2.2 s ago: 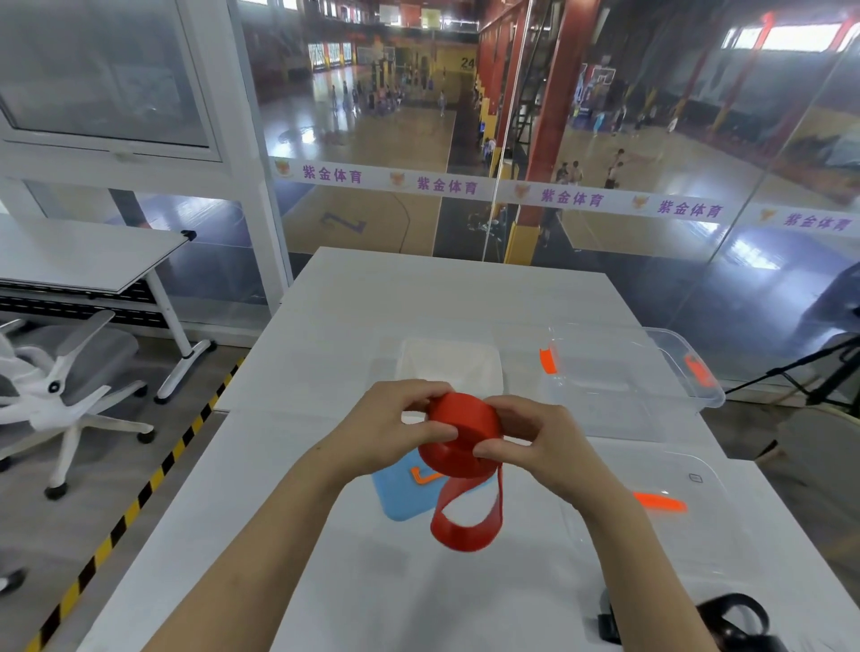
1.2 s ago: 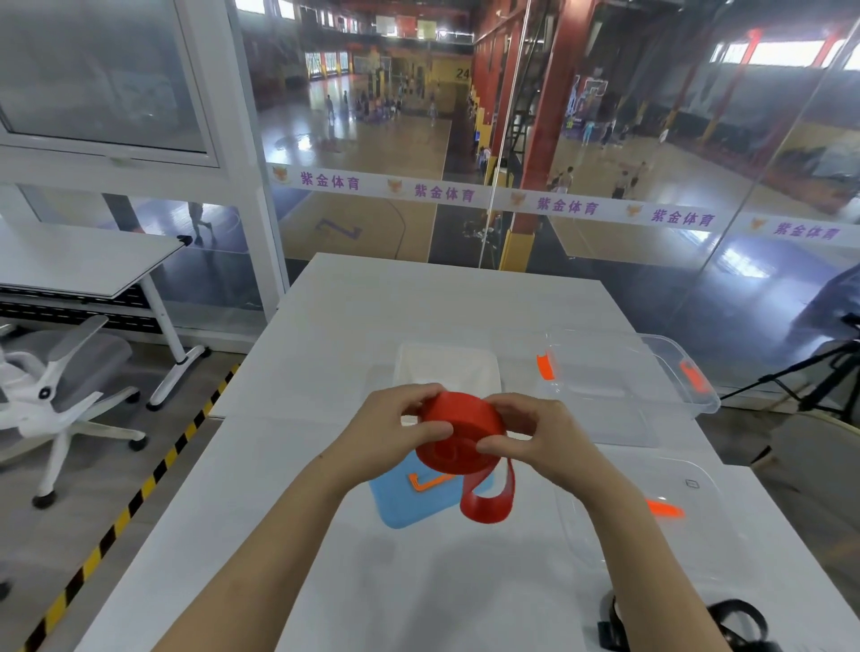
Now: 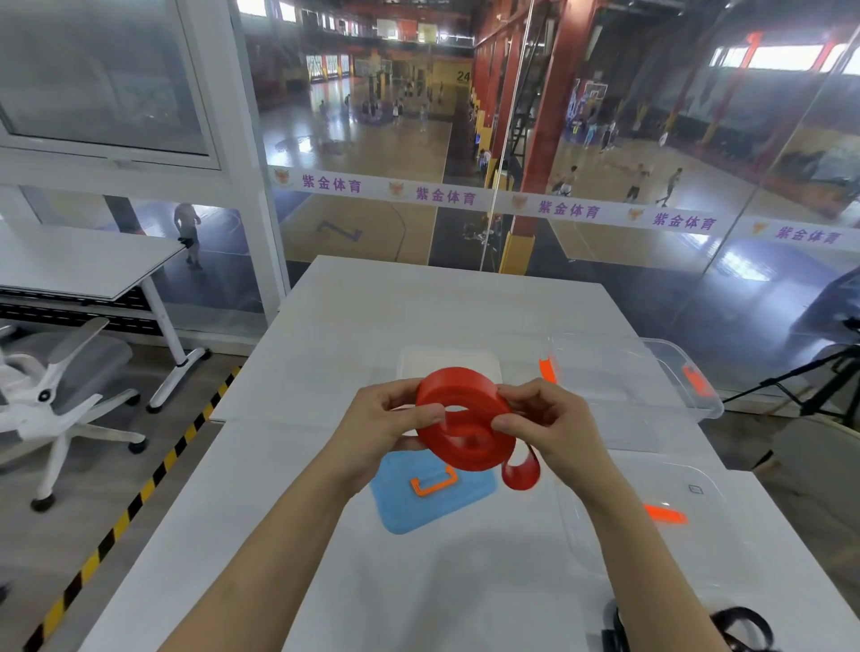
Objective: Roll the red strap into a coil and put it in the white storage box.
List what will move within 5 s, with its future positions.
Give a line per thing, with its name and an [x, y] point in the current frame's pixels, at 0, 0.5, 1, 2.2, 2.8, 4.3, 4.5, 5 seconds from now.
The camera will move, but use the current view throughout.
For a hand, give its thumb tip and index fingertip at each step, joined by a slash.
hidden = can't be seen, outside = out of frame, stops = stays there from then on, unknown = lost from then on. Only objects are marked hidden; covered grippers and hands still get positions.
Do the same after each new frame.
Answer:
red strap: [465, 423] [463, 450] [451, 451] [419, 393] [438, 369] [425, 392] [429, 386] [429, 386]
left hand: [442, 407]/[446, 385] [449, 441]/[449, 399] [436, 441]/[445, 418] [395, 376]/[401, 380] [411, 353]/[398, 346] [435, 393]/[399, 359] [427, 381]/[405, 355] [444, 451]/[431, 425]
right hand: [494, 422]/[500, 398] [472, 431]/[475, 416] [457, 428]/[464, 417] [437, 387]/[444, 368] [451, 356]/[453, 358] [439, 374]/[445, 378] [445, 369]/[448, 369] [489, 456]/[492, 447]

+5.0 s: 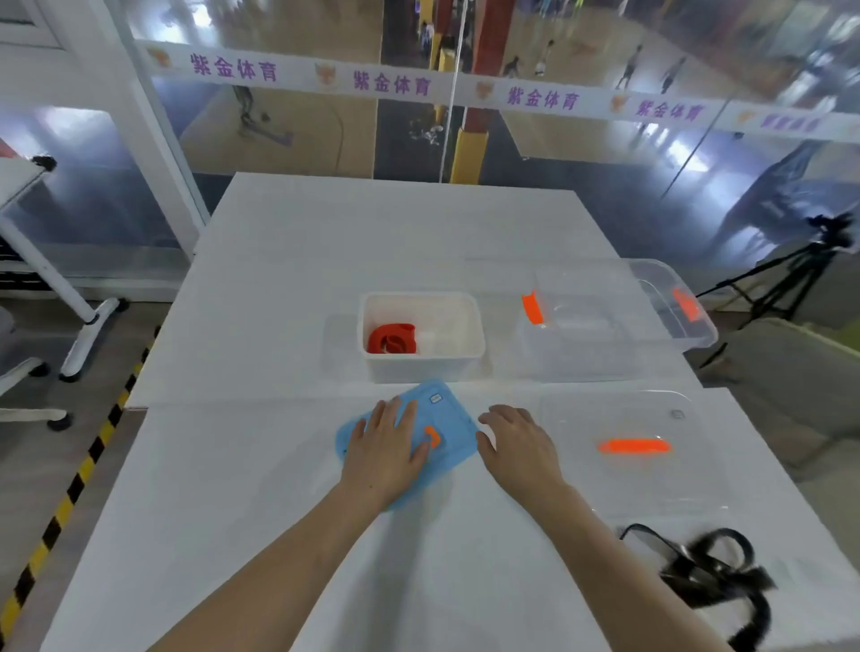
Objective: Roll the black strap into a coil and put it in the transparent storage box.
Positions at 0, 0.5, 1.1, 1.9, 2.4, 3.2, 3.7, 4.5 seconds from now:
black strap: [712, 575] [712, 575] [695, 601] [761, 589] outside outside outside outside
left hand: [429, 436]/[410, 401] [534, 548]/[522, 501] [640, 604]/[622, 575] [757, 572]/[762, 554] [840, 537]/outside outside outside outside
right hand: [483, 433]/[484, 419] [613, 553]/[611, 535] [710, 595]/[697, 580] [759, 567]/[755, 535] outside outside outside outside

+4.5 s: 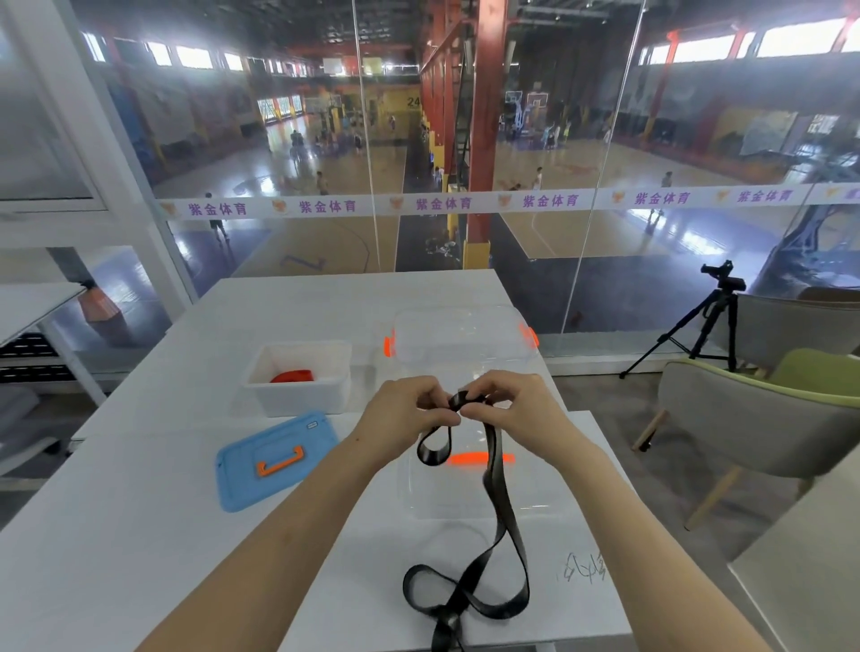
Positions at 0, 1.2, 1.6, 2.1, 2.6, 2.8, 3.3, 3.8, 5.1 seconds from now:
black strap: [494, 491] [470, 430] [467, 404] [457, 426] [464, 418] [465, 411] [468, 417] [476, 409] [473, 400]
left hand: [458, 420]/[446, 414] [437, 368]/[444, 349] [425, 364]/[434, 344] [456, 406]/[465, 383] [452, 393]/[468, 386] [452, 385]/[464, 372] [461, 393]/[474, 383] [448, 396]/[459, 374] [449, 371]/[463, 360]
right hand: [466, 407]/[467, 401] [480, 413]/[485, 397] [480, 404]/[487, 386] [473, 412]/[470, 396] [480, 414]/[481, 392] [481, 410]/[486, 391] [482, 409]/[484, 384] [490, 412]/[489, 396] [488, 422]/[484, 390]

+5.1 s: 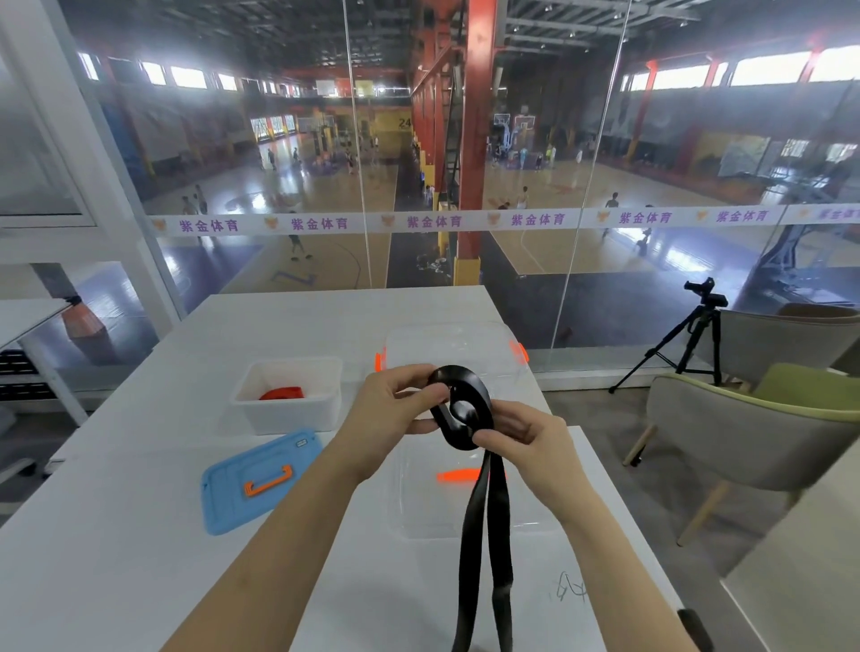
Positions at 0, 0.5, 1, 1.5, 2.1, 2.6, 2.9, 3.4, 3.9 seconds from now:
black strap: [464, 417] [468, 426] [464, 433] [464, 430] [466, 428] [472, 424] [465, 437] [469, 422] [468, 431]
left hand: [440, 388]/[453, 377] [453, 416]/[463, 394] [442, 427]/[446, 415] [444, 407]/[454, 404] [457, 420]/[465, 403] [451, 412]/[461, 396] [461, 420]/[470, 408] [452, 402]/[460, 387] [448, 417]/[456, 398]
right hand: [479, 438]/[475, 406] [479, 431]/[476, 404] [486, 439]/[481, 419] [482, 434]/[475, 410] [482, 427]/[475, 407] [495, 426]/[491, 405] [479, 438]/[475, 416] [489, 431]/[489, 407] [493, 439]/[491, 418]

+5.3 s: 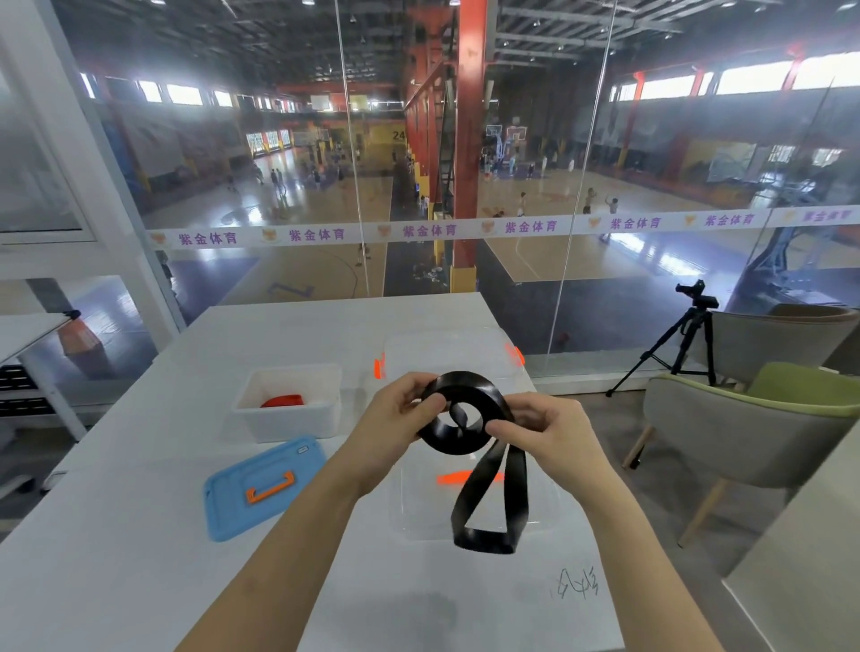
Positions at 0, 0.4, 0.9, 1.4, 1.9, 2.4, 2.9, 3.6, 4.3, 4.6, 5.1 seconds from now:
black strap: [465, 419] [461, 437] [465, 430] [465, 429] [469, 426] [452, 407] [429, 384] [425, 390] [463, 424] [458, 408] [464, 438]
left hand: [437, 398]/[450, 387] [452, 406]/[464, 396] [435, 390]/[450, 387] [439, 389]/[453, 391] [446, 387]/[459, 387] [421, 368]/[434, 369] [380, 344]/[398, 346] [386, 353]/[401, 354] [448, 386]/[460, 385] [422, 368]/[441, 377] [452, 398]/[468, 399]
right hand: [491, 429]/[489, 410] [477, 434]/[473, 421] [483, 423]/[480, 412] [477, 434]/[474, 412] [487, 427]/[485, 413] [500, 433]/[494, 419] [499, 468]/[492, 459] [509, 448]/[520, 431] [482, 414]/[486, 397] [482, 418]/[490, 398] [481, 421]/[483, 406]

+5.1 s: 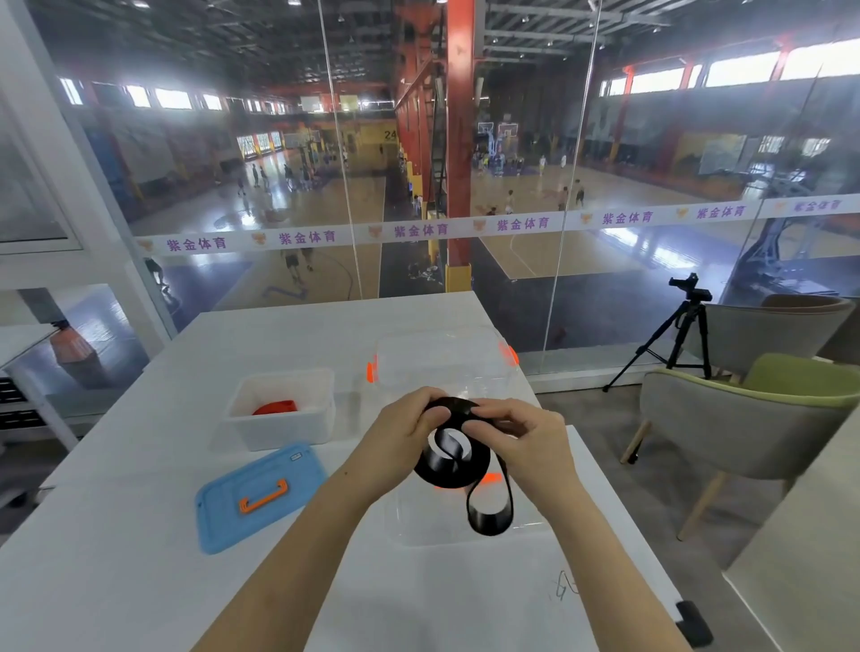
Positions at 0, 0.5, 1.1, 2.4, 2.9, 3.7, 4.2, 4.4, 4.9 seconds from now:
black strap: [453, 445] [456, 436] [408, 409] [403, 371] [414, 352] [408, 390] stops
left hand: [440, 403]/[456, 405] [425, 402]/[441, 391] [378, 381]/[389, 381] [375, 351]/[392, 363] [389, 340]/[381, 338] [419, 374]/[379, 351] [417, 373]/[382, 351] [414, 369]/[384, 350] [399, 421]/[386, 411]
right hand: [470, 426]/[472, 411] [485, 429]/[485, 415] [436, 408]/[436, 392] [414, 369]/[419, 351] [426, 345]/[428, 345] [418, 387]/[424, 380] [414, 383]/[426, 377] [422, 370]/[432, 370] [459, 405]/[459, 397]

